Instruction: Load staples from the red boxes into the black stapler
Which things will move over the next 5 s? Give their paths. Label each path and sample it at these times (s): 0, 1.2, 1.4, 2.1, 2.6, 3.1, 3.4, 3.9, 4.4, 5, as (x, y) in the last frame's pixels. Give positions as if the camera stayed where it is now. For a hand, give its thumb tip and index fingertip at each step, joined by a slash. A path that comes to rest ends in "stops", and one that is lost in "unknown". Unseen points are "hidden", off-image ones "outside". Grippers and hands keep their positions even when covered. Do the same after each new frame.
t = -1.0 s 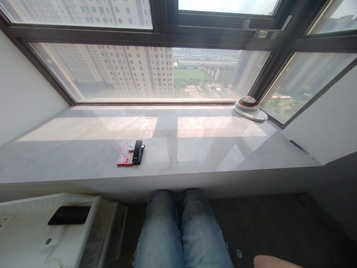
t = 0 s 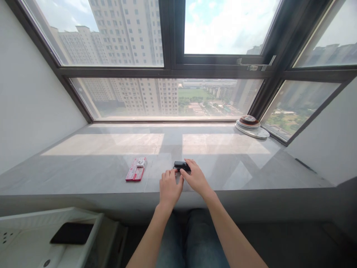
black stapler: (182, 166) (189, 162) stops
red staple box: (138, 174) (152, 180) (176, 177) (179, 174) (177, 174) (187, 174) (185, 176) (186, 176) (186, 176) (183, 177)
silver strip of staples: hidden hidden hidden hidden hidden (187, 172) (185, 173) (185, 174) (188, 172) (179, 163)
left hand: (183, 176)/(180, 173) (151, 184)/(153, 177) (173, 182)/(174, 172) (178, 178)/(179, 168) (177, 179)/(178, 169) (178, 177)/(178, 169) (181, 179)/(181, 174) (181, 176)/(181, 176) (174, 169)/(171, 162) (176, 169)/(174, 165)
right hand: (183, 170)/(184, 159) (199, 171)/(198, 173) (187, 174)/(187, 178) (184, 173)/(184, 173) (184, 175)/(183, 174) (194, 177)/(193, 171) (190, 179)/(189, 174) (190, 179)/(190, 173) (187, 174)/(187, 171) (180, 165)/(178, 165)

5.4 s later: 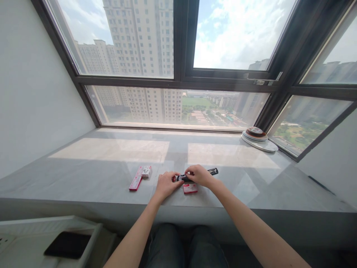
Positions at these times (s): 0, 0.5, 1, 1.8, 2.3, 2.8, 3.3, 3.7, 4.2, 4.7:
left hand: (183, 182)/(181, 176) (185, 174)/(182, 177) (188, 180)/(185, 181) (187, 180)/(183, 181) stops
right hand: (188, 175)/(186, 176) (192, 171)/(194, 176) (191, 175)/(194, 179) stops

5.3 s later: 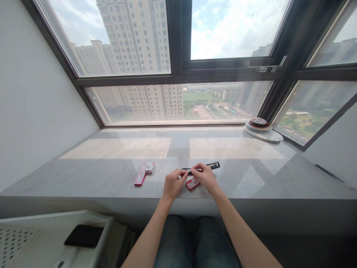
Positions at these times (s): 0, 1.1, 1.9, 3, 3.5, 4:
black stapler: (200, 169) (199, 169) (197, 167) (198, 169) (192, 168) (208, 172)
left hand: (187, 173)/(188, 174) (186, 172)/(185, 167) (187, 172)/(186, 170) (189, 175)/(187, 170) (191, 175)/(189, 171) (185, 185)/(197, 180)
right hand: (192, 169)/(193, 170) (192, 170)/(191, 170) (190, 170)/(188, 170) (206, 173)/(206, 174) (194, 168)/(194, 165) (208, 170)/(210, 169)

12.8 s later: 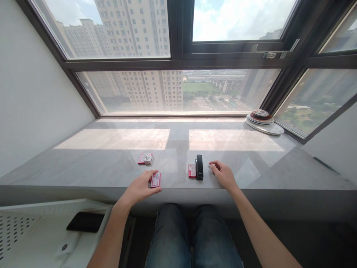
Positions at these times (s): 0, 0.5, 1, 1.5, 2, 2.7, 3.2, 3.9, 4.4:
black stapler: (200, 167) (200, 167) (202, 168) (201, 168) (203, 167) (203, 166) (202, 167) (214, 166) (256, 161)
red staple box: (192, 171) (192, 171) (192, 171) (192, 171) (192, 171) (198, 173) (198, 177) (211, 176) (255, 169)
red staple box: (156, 180) (194, 170) (196, 173) (196, 173) (196, 173) (196, 174) (197, 176) (209, 175) (254, 170)
red staple box: (142, 160) (142, 160) (142, 160) (153, 174) (197, 170) (196, 169) (196, 171) (209, 170) (253, 165)
small white box: (148, 159) (148, 159) (148, 159) (148, 159) (148, 159) (180, 158) (193, 162) (204, 160) (243, 155)
left hand: (161, 188)/(158, 172) (202, 181)/(198, 165) (165, 155)/(168, 148) (157, 178)/(155, 166) (202, 183)/(200, 164) (179, 155)/(179, 157) (195, 163)/(193, 163) (206, 161)/(203, 163) (249, 155)/(240, 154)
right hand: (214, 165)/(211, 165) (210, 166)/(209, 168) (202, 167)/(204, 165) (202, 167)/(203, 167) (203, 167)/(203, 166) (198, 180)/(199, 169) (197, 182)/(198, 168) (210, 181)/(210, 170) (253, 175)/(250, 167)

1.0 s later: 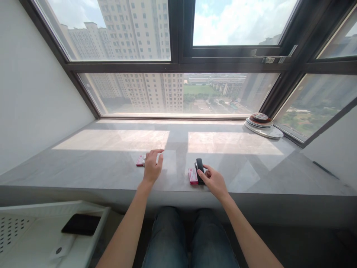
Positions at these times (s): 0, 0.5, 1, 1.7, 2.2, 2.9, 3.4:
black stapler: (200, 170) (199, 170) (201, 169) (201, 169) (201, 170) (212, 169) (254, 164)
red staple box: (194, 181) (194, 181) (194, 181) (194, 177) (194, 180) (207, 179) (252, 173)
red staple box: (193, 175) (193, 175) (193, 175) (194, 177) (194, 178) (207, 178) (252, 173)
red staple box: (140, 162) (150, 176) (195, 172) (194, 172) (194, 173) (207, 173) (251, 169)
small white box: (146, 159) (146, 159) (146, 159) (178, 160) (191, 165) (202, 163) (242, 158)
left hand: (163, 157)/(166, 150) (155, 180)/(153, 168) (200, 185)/(198, 166) (177, 157)/(177, 159) (193, 165)/(191, 165) (205, 163)/(201, 165) (248, 158)/(238, 157)
right hand: (200, 170)/(202, 167) (200, 170)/(201, 169) (201, 169)/(202, 168) (195, 183)/(198, 172) (195, 184)/(196, 170) (208, 183)/(208, 173) (251, 178)/(248, 170)

